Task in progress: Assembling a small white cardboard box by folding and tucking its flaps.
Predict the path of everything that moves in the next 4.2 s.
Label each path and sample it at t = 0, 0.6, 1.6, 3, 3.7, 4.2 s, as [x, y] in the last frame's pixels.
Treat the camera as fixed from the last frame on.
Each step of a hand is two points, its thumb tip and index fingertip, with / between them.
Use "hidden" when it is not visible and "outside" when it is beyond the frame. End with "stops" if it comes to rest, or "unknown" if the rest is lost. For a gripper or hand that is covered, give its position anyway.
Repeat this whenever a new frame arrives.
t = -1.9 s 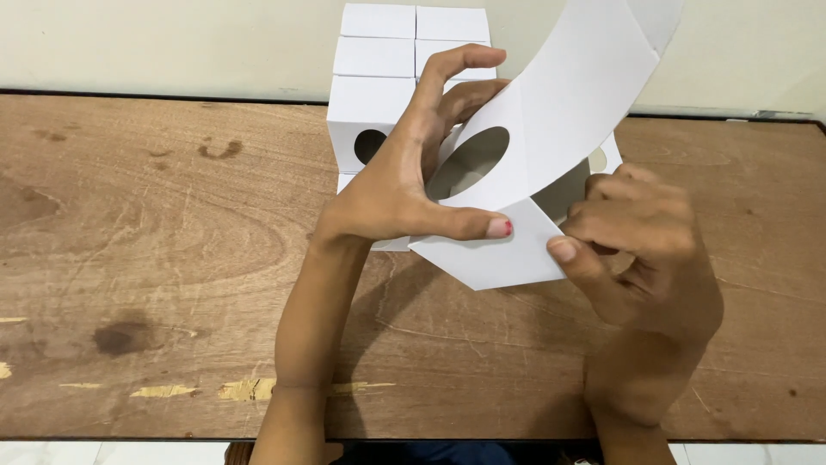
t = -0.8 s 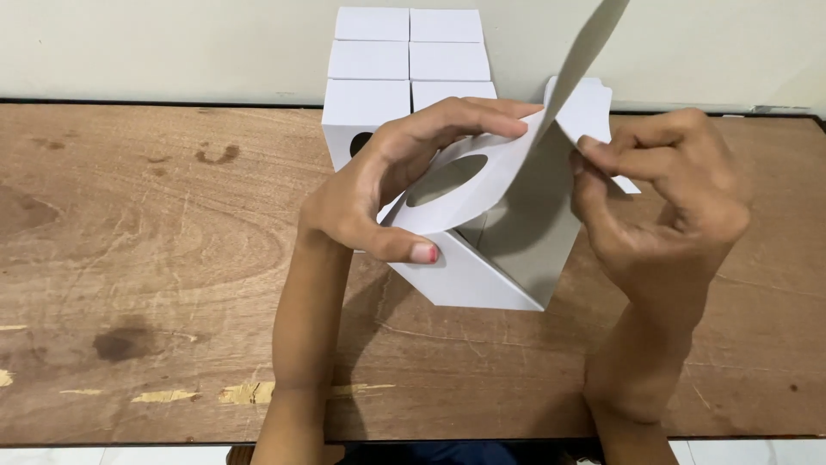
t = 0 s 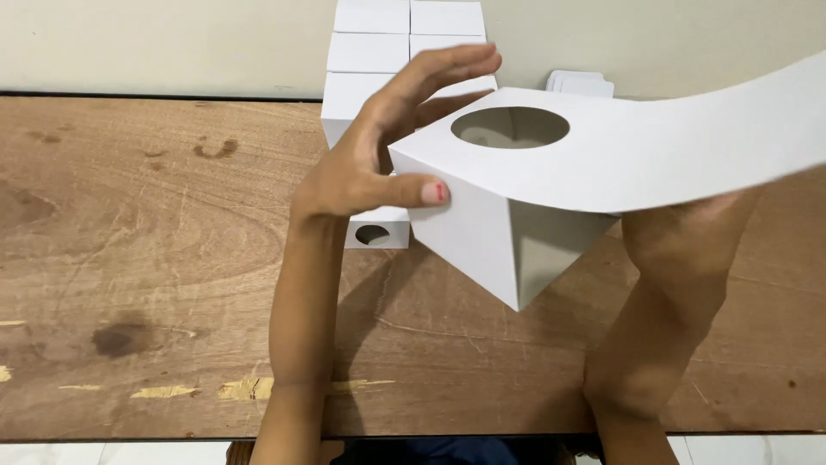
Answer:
white cardboard box with oval window: [506, 187] [508, 198] [502, 190] [462, 152] [472, 166] [472, 181]
left hand: [447, 197]/[487, 55] [458, 199]/[524, 72] [459, 190]/[503, 64] [402, 163]/[429, 21] [410, 169]/[424, 19] [414, 183]/[441, 28]
right hand: [581, 143]/[597, 152] [640, 120]/[639, 109] [589, 123]/[606, 143] [570, 148]/[578, 164] [552, 182]/[583, 208] [564, 171]/[589, 201]

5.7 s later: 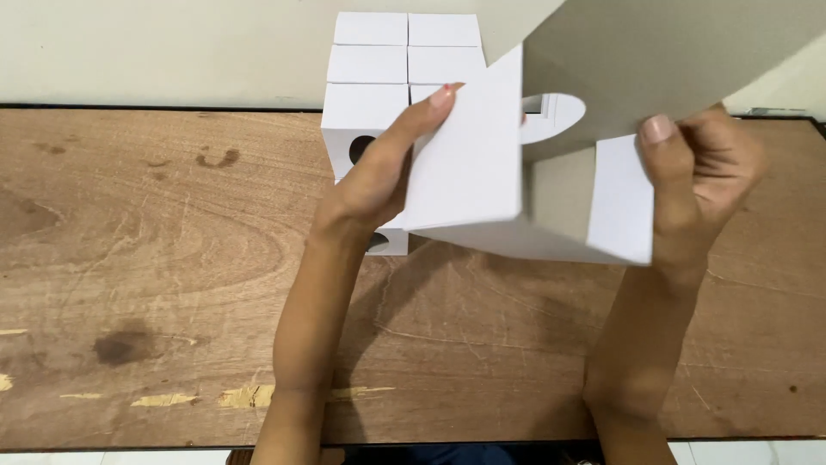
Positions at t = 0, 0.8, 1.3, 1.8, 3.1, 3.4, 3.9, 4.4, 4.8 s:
white cardboard box with oval window: [529, 174] [550, 193] [549, 195] [539, 208] [544, 196] [567, 139] [538, 100] [525, 99] [511, 102]
left hand: [445, 94]/[510, 96] [468, 224]/[489, 75] [489, 222]/[503, 82] [510, 241]/[510, 99] [508, 212]/[521, 141] [463, 177]/[440, 13] [507, 145]/[425, 3] [495, 157]/[419, 12] [489, 161]/outside
right hand: [648, 124]/[652, 179] [645, 238]/[694, 90] [598, 248]/[692, 120] [634, 189]/[699, 97] [576, 273]/[593, 177] [548, 209]/[602, 146] [548, 148]/[540, 131] [496, 195]/[528, 147] [493, 208]/[522, 163]

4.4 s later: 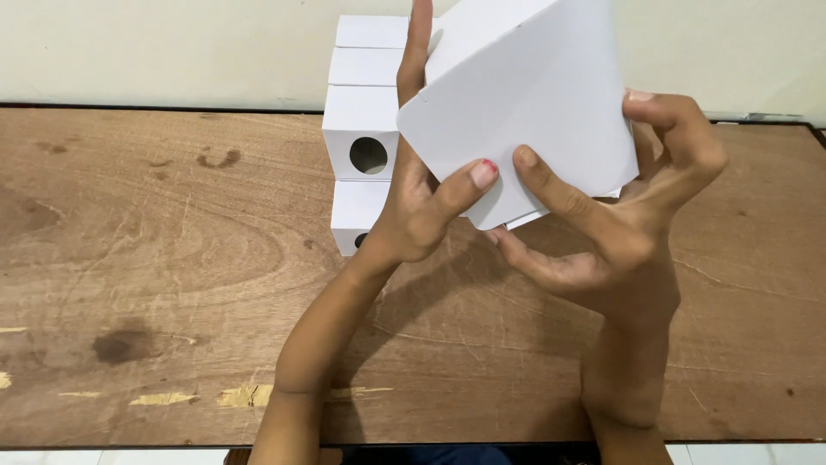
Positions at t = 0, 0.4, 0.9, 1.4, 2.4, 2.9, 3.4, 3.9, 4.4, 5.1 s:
white cardboard box with oval window: [523, 103] [509, 106] [510, 107] [515, 104] [524, 109] [526, 110] [526, 109] [559, 127] [556, 125] [527, 112]
left hand: [493, 160]/[419, 18] [487, 164]/[400, 4] [495, 189]/[399, 15] [495, 212]/[414, 30] [499, 220]/[432, 48] [498, 220]/[436, 54] [494, 219]/[444, 71] [521, 259]/[494, 132] [521, 252]/[483, 133] [503, 233]/[442, 106]
right hand: [495, 197]/[525, 150] [491, 210]/[520, 166] [518, 199]/[537, 189] [514, 221]/[553, 197] [529, 214]/[566, 210] [528, 214]/[568, 208] [564, 211]/[599, 198] [673, 196]/[683, 164] [662, 187]/[658, 178] [646, 179]/[654, 150]

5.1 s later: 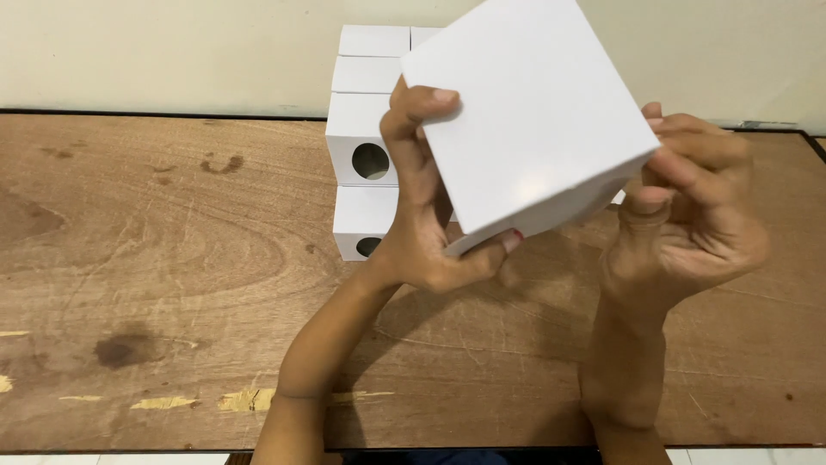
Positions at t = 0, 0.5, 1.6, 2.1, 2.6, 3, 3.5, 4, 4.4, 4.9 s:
white cardboard box with oval window: [527, 119] [511, 117] [479, 124] [508, 158] [535, 175] [560, 225] [561, 173] [544, 199] [542, 255] [530, 266]
left hand: [503, 235]/[445, 113] [500, 224]/[419, 106] [461, 184]/[378, 64] [471, 177]/[457, 45] [482, 262]/[488, 59] [510, 260]/[530, 105] [531, 205]/[516, 110] [507, 161]/[526, 144] [506, 156]/[497, 194] [515, 169]/[532, 154]
right hand: [641, 183]/[649, 156] [609, 176]/[621, 151] [599, 164]/[591, 159] [564, 263]/[619, 102] [612, 255]/[615, 148] [688, 188]/[593, 119] [609, 253]/[639, 142] [606, 178]/[593, 158] [611, 161]/[609, 161] [581, 173]/[594, 147]

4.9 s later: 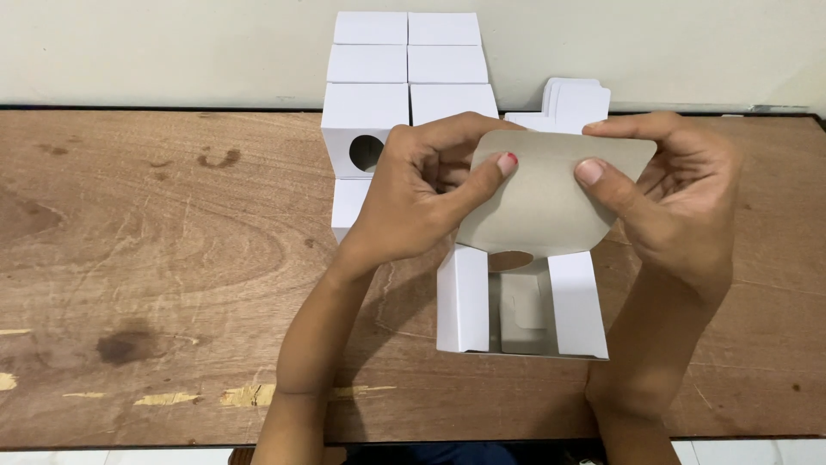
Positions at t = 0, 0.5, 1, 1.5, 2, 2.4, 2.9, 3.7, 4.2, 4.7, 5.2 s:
white cardboard box with oval window: [529, 261] [530, 260] [529, 234] [513, 232] [517, 232] [504, 222] [497, 229] [497, 228] [491, 229] [486, 227] [511, 229]
left hand: [513, 160]/[531, 144] [515, 170]/[540, 157] [525, 161]/[534, 157] [533, 160]/[537, 165] [524, 152]/[526, 153] [518, 148]/[519, 142] [505, 141]/[511, 150] [516, 149]/[523, 153] [519, 152]/[523, 161] [494, 144]/[522, 155] [479, 143]/[532, 137]
right hand: [584, 162]/[597, 135] [580, 152]/[581, 159] [545, 168]/[566, 147] [541, 157]/[544, 165] [574, 152]/[576, 154] [561, 162]/[561, 163] [599, 147]/[575, 147] [550, 156]/[558, 153] [539, 167]/[547, 154] [571, 159]/[568, 164] [630, 131]/[609, 135]

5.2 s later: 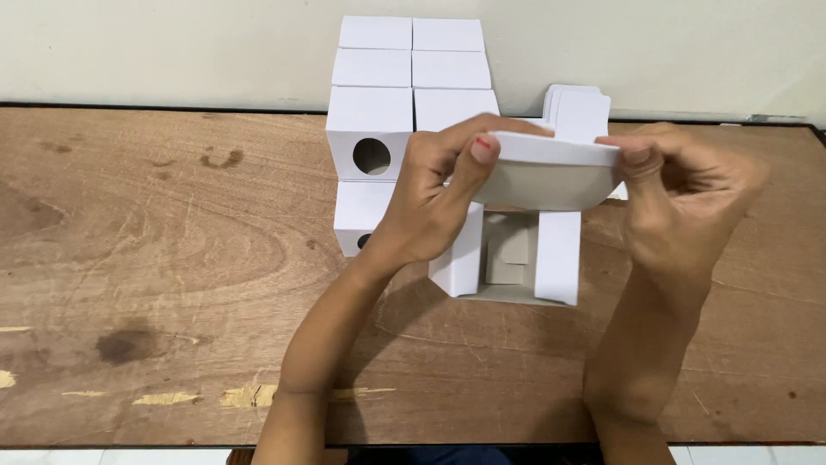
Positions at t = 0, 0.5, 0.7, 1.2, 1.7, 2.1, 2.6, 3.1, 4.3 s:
white cardboard box with oval window: [516, 230] [547, 193] [530, 181] [505, 163] [502, 144] [512, 140] [517, 127] [538, 134] [552, 117]
left hand: [488, 145]/[539, 140] [503, 238]/[531, 105] [496, 213]/[515, 82] [477, 193]/[496, 74] [481, 170]/[482, 66] [520, 182]/[501, 71] [464, 128]/[465, 34] [451, 96]/[476, 28] [464, 109]/[474, 30]
right hand: [634, 136]/[613, 140] [698, 116]/[759, 59] [675, 157]/[722, 114] [555, 208]/[580, 193] [551, 220]/[560, 190] [542, 177]/[557, 155] [574, 186]/[605, 140] [574, 194]/[642, 69] [597, 112]/[658, 55]

